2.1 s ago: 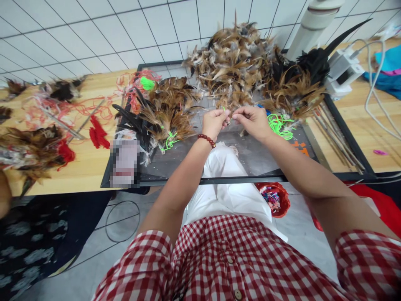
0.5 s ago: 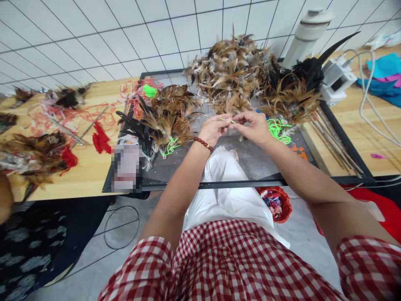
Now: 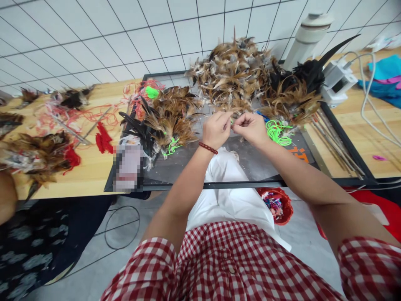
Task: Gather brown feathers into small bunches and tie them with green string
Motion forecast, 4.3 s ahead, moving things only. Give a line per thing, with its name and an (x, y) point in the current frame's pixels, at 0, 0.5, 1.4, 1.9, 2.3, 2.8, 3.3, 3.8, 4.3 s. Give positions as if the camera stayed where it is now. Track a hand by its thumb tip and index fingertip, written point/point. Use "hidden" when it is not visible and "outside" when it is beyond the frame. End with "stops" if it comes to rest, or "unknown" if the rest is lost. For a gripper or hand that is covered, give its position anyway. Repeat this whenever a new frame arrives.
left hand: (230, 121)/(235, 119) (231, 117)/(233, 119) (225, 113)/(224, 116) (223, 98)/(222, 117) (231, 106)/(224, 118) (236, 121)/(234, 124) (235, 117)/(230, 120) stops
right hand: (228, 127)/(235, 128) (232, 119)/(234, 119) (236, 115)/(243, 120) (230, 120)/(237, 126) (232, 118)/(237, 123) (237, 116)/(232, 113) (234, 120)/(232, 121) (236, 115)/(235, 113) (234, 116)/(236, 113)

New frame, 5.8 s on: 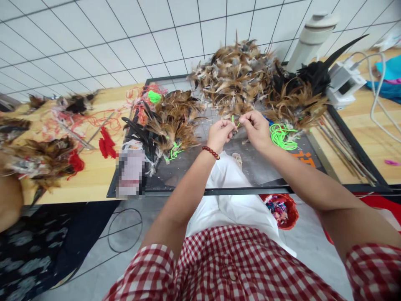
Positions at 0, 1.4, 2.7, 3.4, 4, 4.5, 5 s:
left hand: (234, 124)/(233, 126) (235, 128)/(233, 129) (233, 130)/(231, 128) (232, 128)/(234, 126) (231, 129)/(233, 130) (226, 129)/(231, 130) (223, 129)/(230, 128)
right hand: (239, 117)/(240, 123) (235, 124)/(234, 127) (235, 125)/(232, 128) (233, 129)/(236, 130) (234, 129)/(234, 131) (235, 130)/(237, 131) (234, 129)/(239, 132)

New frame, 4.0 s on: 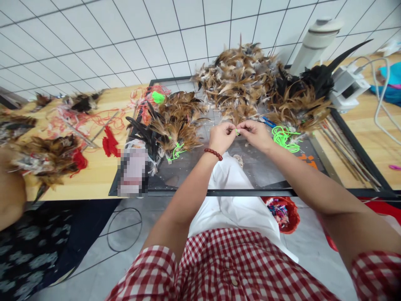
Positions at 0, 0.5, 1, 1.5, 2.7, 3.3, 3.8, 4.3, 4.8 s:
left hand: (234, 131)/(236, 131) (228, 131)/(234, 132) (225, 131)/(233, 130) (230, 133)/(238, 123) (235, 129)/(235, 128) (232, 130)/(237, 128) (238, 124)/(239, 117) (237, 131)/(240, 128) (235, 126)/(236, 127)
right hand: (237, 131)/(236, 132) (237, 131)/(239, 133) (236, 131)/(241, 133) (239, 127)/(244, 129) (239, 129)/(241, 130) stops

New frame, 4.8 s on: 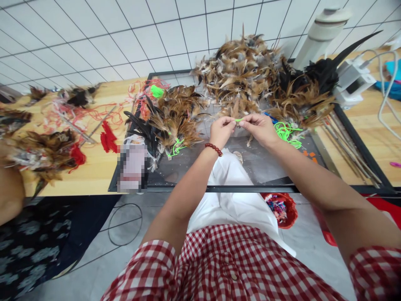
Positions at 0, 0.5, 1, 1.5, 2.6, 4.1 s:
left hand: (236, 122)/(237, 123) (238, 126)/(238, 125) (238, 126)/(236, 126) (237, 123)/(237, 122) (237, 115)/(229, 118) (235, 119)/(235, 122)

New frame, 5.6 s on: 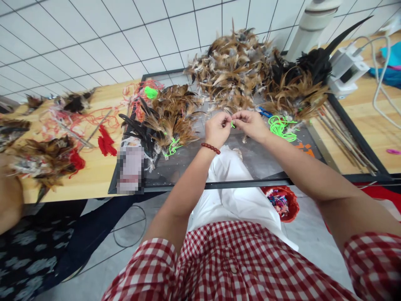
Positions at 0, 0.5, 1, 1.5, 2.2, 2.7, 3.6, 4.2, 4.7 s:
brown feather bunch with green string: (232, 111) (232, 109) (234, 108) (232, 105) (235, 102) (240, 105) (166, 132) stops
small bunch of loose brown feathers: hidden hidden hidden hidden hidden hidden (234, 107) (196, 102) (201, 103)
left hand: (228, 123)/(231, 124) (227, 124)/(231, 124) (228, 128)/(231, 125) (236, 116)/(228, 118) (237, 117)/(235, 120) (237, 121)/(237, 125) (205, 142)/(205, 142) (188, 104)/(190, 99) (206, 101)/(204, 98)
right hand: (230, 122)/(230, 122) (229, 123)/(232, 124) (233, 118)/(236, 119) (233, 120)/(233, 122) (238, 110)/(244, 117) (236, 116)/(237, 119) (241, 107)/(241, 115) (212, 121)/(208, 114) (228, 108)/(229, 109)

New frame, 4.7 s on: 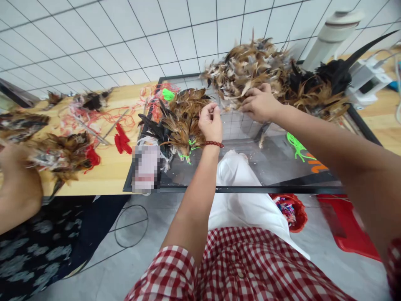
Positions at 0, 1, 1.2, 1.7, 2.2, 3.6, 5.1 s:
small bunch of loose brown feathers: (219, 106) (239, 111) (236, 109) (232, 108) (241, 111) (244, 111) (238, 113)
left hand: (225, 104)/(222, 101) (240, 113)/(238, 113) (236, 111)/(234, 115) (231, 111)/(230, 111) (241, 114)/(239, 114) (239, 112)/(239, 116) (235, 109)/(233, 113)
right hand: (243, 112)/(244, 113) (232, 113)/(237, 120) (241, 111)/(243, 115) (252, 114)/(253, 111) (239, 117)/(242, 121) (248, 107)/(248, 110) unknown

